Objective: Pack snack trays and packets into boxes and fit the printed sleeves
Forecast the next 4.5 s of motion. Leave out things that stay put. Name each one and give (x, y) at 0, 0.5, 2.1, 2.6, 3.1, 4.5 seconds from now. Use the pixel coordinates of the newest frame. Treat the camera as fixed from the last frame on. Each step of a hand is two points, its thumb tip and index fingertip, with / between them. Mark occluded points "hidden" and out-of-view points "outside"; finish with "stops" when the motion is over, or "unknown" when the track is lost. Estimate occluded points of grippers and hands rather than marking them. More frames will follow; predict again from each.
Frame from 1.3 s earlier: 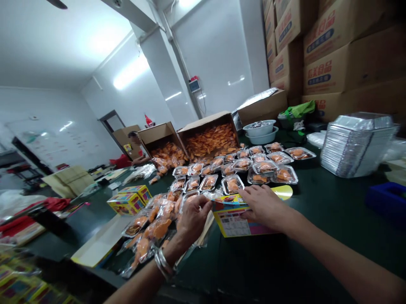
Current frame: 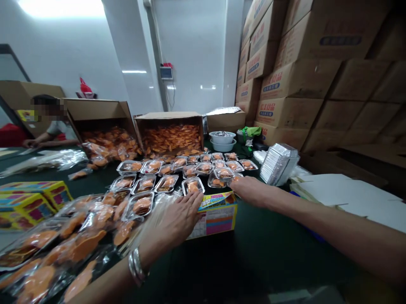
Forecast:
piece of clear tape: hidden hidden hidden (326, 224) (238, 219) hidden
right hand: (240, 194)/(236, 198) (240, 190)/(236, 196) (324, 199)/(325, 211) (322, 221)/(322, 228) (252, 241)/(240, 228) (264, 230)/(259, 223)

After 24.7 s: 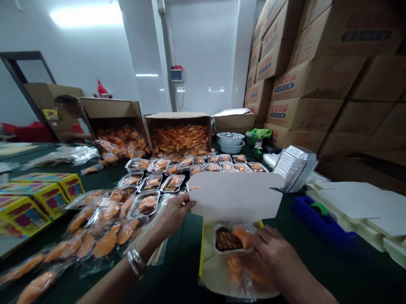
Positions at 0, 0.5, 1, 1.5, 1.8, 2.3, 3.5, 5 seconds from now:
yellow printed snack box: (236, 252) (238, 252) (232, 266) (233, 260) (235, 258) (231, 257) (219, 223) (218, 229)
left hand: (195, 203)/(199, 201) (195, 201)/(195, 201) (202, 239)/(207, 227) (205, 243)/(206, 227) (209, 250)/(209, 229) (183, 268)/(200, 239) (204, 204)/(207, 206) (177, 212)/(182, 205)
right hand: (253, 246)/(250, 249) (270, 229)/(267, 217) (269, 248)/(262, 233) (276, 233)/(269, 232) (270, 227)/(263, 222) (284, 291)/(266, 248) (240, 215)/(232, 202) (223, 223)/(218, 204)

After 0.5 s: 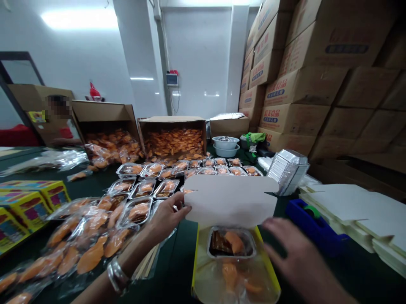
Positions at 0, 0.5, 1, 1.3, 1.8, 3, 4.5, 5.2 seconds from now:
yellow printed snack box: (233, 258) (227, 273) (228, 266) (229, 264) (226, 263) (213, 228) (212, 234) (209, 235)
left hand: (189, 205)/(189, 205) (196, 246)/(202, 232) (199, 249)/(200, 232) (203, 256)/(203, 234) (176, 277)/(194, 245) (198, 208)/(201, 211) (170, 218)/(175, 210) (178, 224)/(179, 226)
right hand: (265, 233)/(261, 221) (263, 253)/(257, 237) (271, 236)/(264, 236) (264, 231)/(257, 225) (279, 296)/(261, 252) (234, 219)/(227, 206) (218, 227)/(213, 208) (216, 227)/(214, 208)

